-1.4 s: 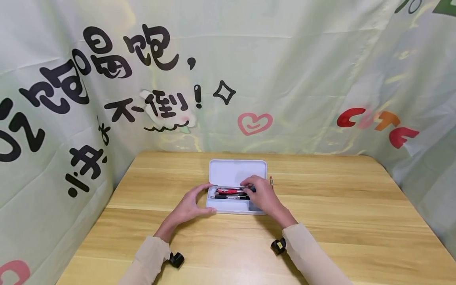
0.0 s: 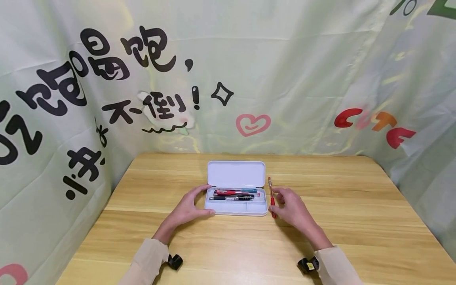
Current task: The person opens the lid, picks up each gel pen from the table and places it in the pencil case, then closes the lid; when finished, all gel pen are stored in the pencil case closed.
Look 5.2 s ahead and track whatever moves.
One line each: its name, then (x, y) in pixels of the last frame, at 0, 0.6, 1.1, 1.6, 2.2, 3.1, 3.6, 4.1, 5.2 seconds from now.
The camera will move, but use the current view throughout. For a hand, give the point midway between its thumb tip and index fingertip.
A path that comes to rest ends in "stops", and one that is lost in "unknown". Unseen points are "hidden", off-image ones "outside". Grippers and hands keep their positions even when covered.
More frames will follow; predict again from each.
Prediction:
red-capped clear gel pen: (272, 199) (274, 196) (281, 178) (257, 180) (232, 190) (236, 194) (236, 194) (236, 194) hidden
right hand: (276, 200) (285, 205) (293, 190) (274, 189) (249, 192) (252, 190) (270, 179) (269, 183) (270, 195)

